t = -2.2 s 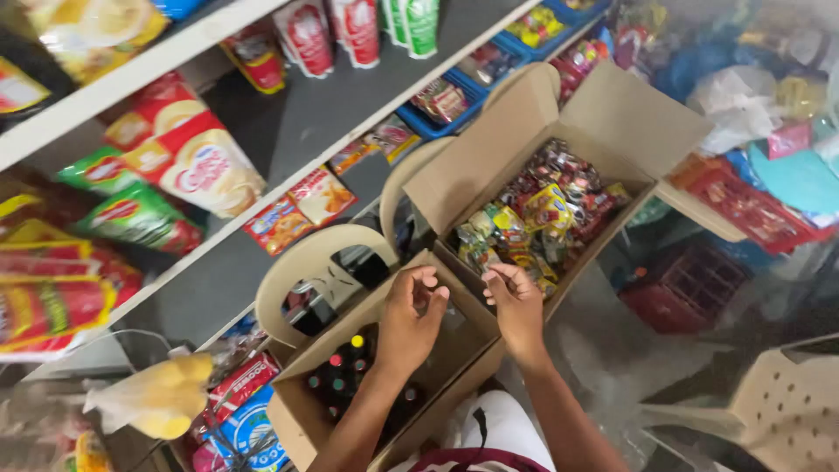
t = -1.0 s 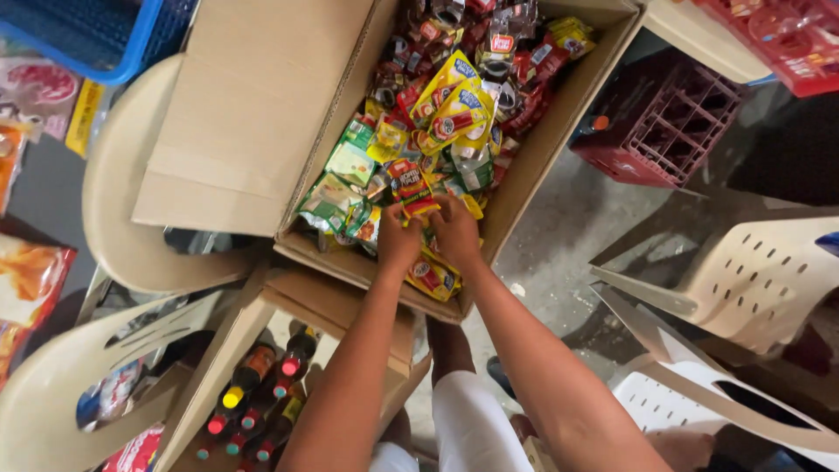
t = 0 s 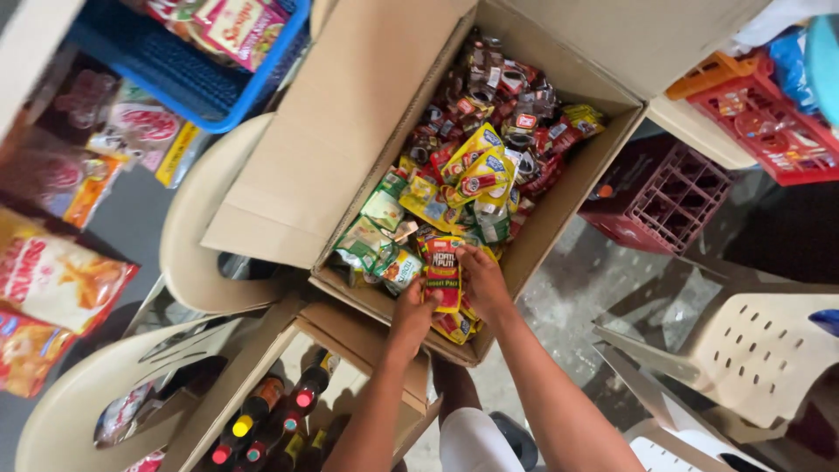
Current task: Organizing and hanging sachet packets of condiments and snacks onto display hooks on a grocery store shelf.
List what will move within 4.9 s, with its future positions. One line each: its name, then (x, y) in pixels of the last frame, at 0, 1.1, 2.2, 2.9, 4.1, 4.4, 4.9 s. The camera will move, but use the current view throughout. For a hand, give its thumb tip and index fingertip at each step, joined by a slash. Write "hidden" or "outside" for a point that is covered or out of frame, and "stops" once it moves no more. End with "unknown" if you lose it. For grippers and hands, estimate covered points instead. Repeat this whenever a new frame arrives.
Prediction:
red and yellow Datu Puti sachet: (443, 273) outside hidden hidden hidden hidden hidden
left hand: (442, 292)/(441, 279) outside unknown
right hand: (461, 250)/(457, 247) outside unknown

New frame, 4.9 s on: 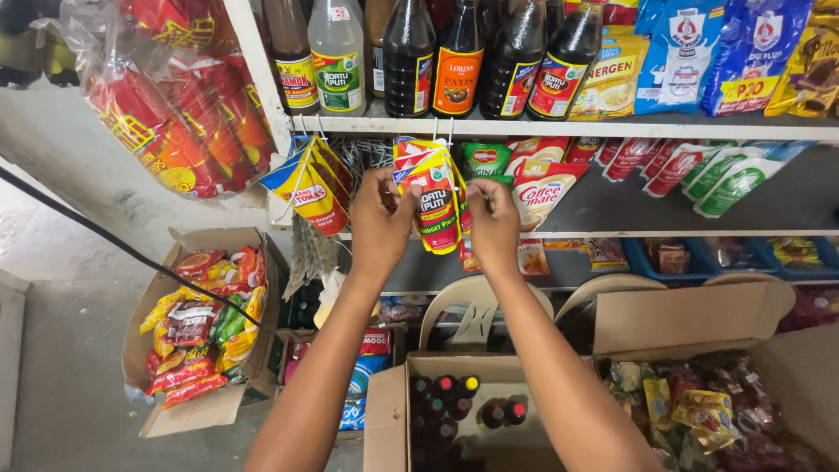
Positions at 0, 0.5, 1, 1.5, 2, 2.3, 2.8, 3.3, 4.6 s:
left hand: (417, 189)/(399, 174) (417, 197)/(401, 184) (422, 212)/(402, 197) (427, 226)/(404, 209) (437, 270)/(418, 251) (508, 323)/(491, 298) (675, 393)/(661, 367) (784, 433)/(765, 415) (658, 416)/(653, 405)
right hand: (471, 189)/(470, 187) (452, 218)/(448, 203) (455, 220)/(450, 209) (462, 226)/(457, 214) (480, 251)/(482, 231) (524, 311)/(518, 299) (701, 415)/(691, 404) (784, 448)/(774, 444) (686, 442)/(686, 445)

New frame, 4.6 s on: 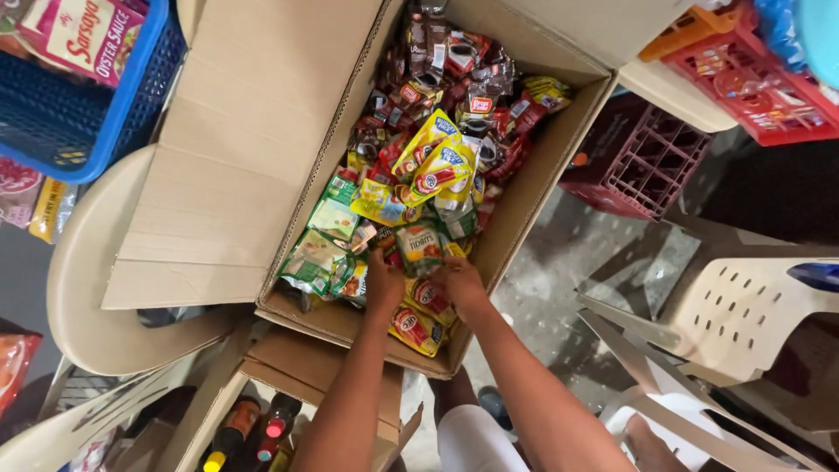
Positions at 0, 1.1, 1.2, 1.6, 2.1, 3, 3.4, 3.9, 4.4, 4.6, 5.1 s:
red and yellow Datu Puti sachet: hidden (387, 307) (388, 312) (366, 390) outside hidden hidden hidden hidden hidden hidden
left hand: (397, 263)/(386, 248) (388, 333)/(376, 324) (387, 345)/(367, 338) (332, 419)/(342, 408) outside unknown
right hand: (436, 268)/(443, 259) (395, 308)/(394, 297) (392, 315)/(388, 307) (360, 401)/(355, 387) outside unknown

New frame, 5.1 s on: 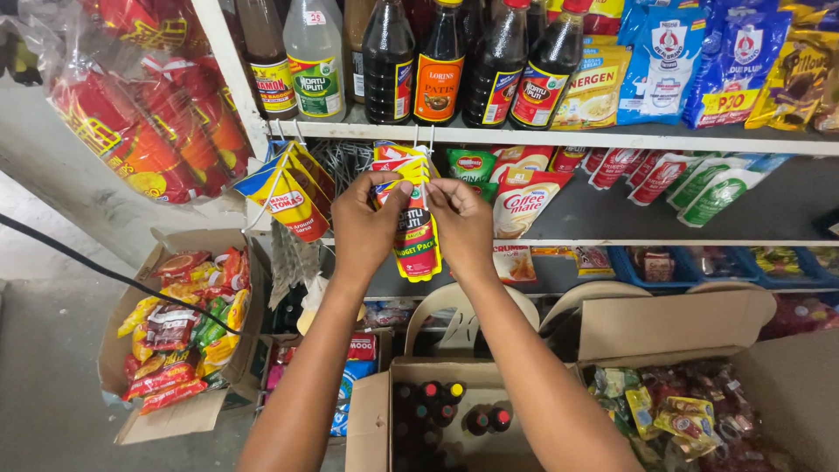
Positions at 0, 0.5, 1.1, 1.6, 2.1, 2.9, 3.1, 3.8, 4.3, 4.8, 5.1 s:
left hand: (407, 186)/(398, 180) (393, 185)/(385, 178) (395, 201)/(364, 179) (403, 274)/(376, 248) (474, 378)/(466, 355) (763, 412)/(757, 389) (790, 424)/(786, 405) (688, 427)/(680, 418) (665, 424)/(668, 411) (624, 437)/(612, 423) (643, 430)/(643, 427)
right hand: (429, 190)/(426, 187) (429, 187)/(423, 184) (432, 199)/(429, 193) (451, 257)/(450, 249) (542, 361)/(545, 346) (791, 424)/(788, 417) (800, 438)/(795, 435) (728, 465)/(726, 462) (672, 462)/(671, 458) (668, 455)/(665, 455) (683, 443)/(680, 441)

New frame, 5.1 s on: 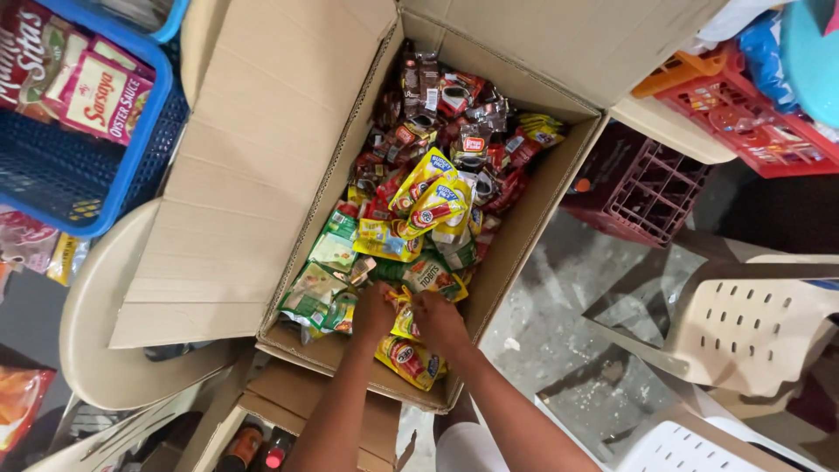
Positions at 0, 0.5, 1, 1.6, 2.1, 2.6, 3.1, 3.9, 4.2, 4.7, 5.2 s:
red and yellow Datu Puti sachet: hidden (396, 310) (386, 330) outside outside hidden hidden hidden hidden hidden hidden
left hand: (392, 299)/(391, 291) (375, 340)/(380, 335) (381, 328)/(378, 319) outside outside unknown
right hand: (416, 310)/(416, 301) (398, 326)/(394, 293) (385, 362)/(386, 341) outside outside unknown

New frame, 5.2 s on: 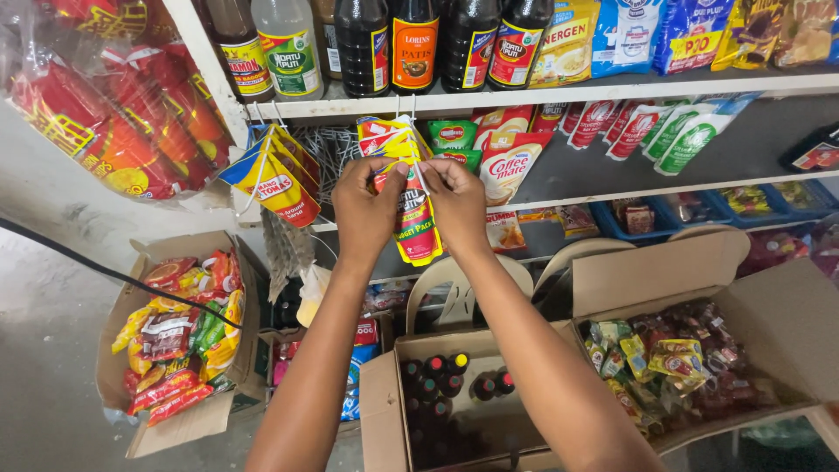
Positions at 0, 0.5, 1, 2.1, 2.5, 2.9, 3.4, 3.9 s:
left hand: (402, 168)/(392, 162) (395, 184)/(362, 160) (462, 315)/(457, 307) (739, 370)/(732, 364) (680, 374)/(671, 366) (650, 377)/(641, 365) (686, 384)/(690, 384) (672, 390)/(668, 391)
right hand: (424, 167)/(418, 169) (439, 180)/(436, 179) (513, 304)/(512, 296) (727, 373)/(721, 371) (687, 391)/(682, 391) (664, 388)/(679, 401) (687, 391)/(704, 403) (671, 392)/(667, 397)

